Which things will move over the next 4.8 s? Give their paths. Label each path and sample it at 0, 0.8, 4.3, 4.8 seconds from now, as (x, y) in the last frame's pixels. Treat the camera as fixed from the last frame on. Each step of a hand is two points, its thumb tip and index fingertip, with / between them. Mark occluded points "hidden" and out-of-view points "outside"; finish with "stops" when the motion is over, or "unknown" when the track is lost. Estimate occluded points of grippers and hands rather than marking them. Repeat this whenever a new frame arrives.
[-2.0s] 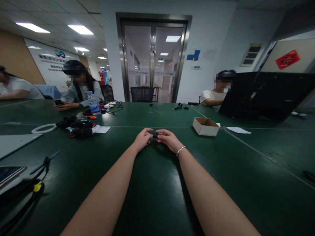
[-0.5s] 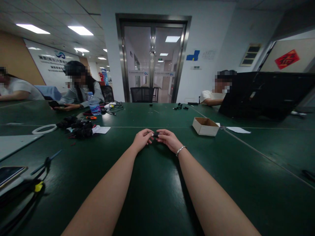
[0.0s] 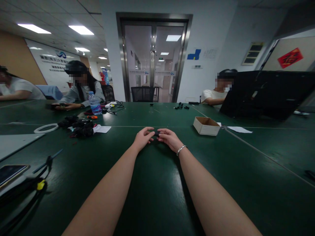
small black plastic part with metal screw: (157, 134) (156, 134) (154, 143) (153, 142)
left hand: (154, 132)/(154, 130) (152, 130)/(154, 133) (157, 143)/(158, 142) (156, 143)/(158, 141)

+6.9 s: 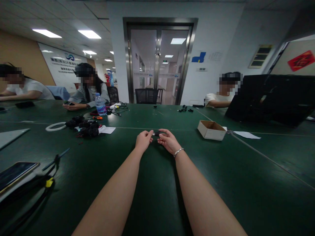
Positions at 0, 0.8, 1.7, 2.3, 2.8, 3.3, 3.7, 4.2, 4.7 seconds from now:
left hand: (153, 131)/(152, 137) (155, 133)/(153, 134) (153, 132)/(154, 131) stops

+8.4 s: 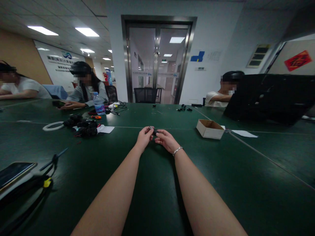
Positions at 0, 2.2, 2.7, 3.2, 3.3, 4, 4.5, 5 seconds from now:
small black plastic part with metal screw: (154, 132) (218, 157) (156, 138) (156, 138) (156, 138) stops
right hand: (155, 134)/(157, 131) (211, 160)/(208, 157) (153, 144)/(153, 138) (153, 143)/(154, 140) (153, 142)/(154, 140) (155, 142)/(154, 137) (156, 142)/(153, 136) (156, 140)/(155, 135)

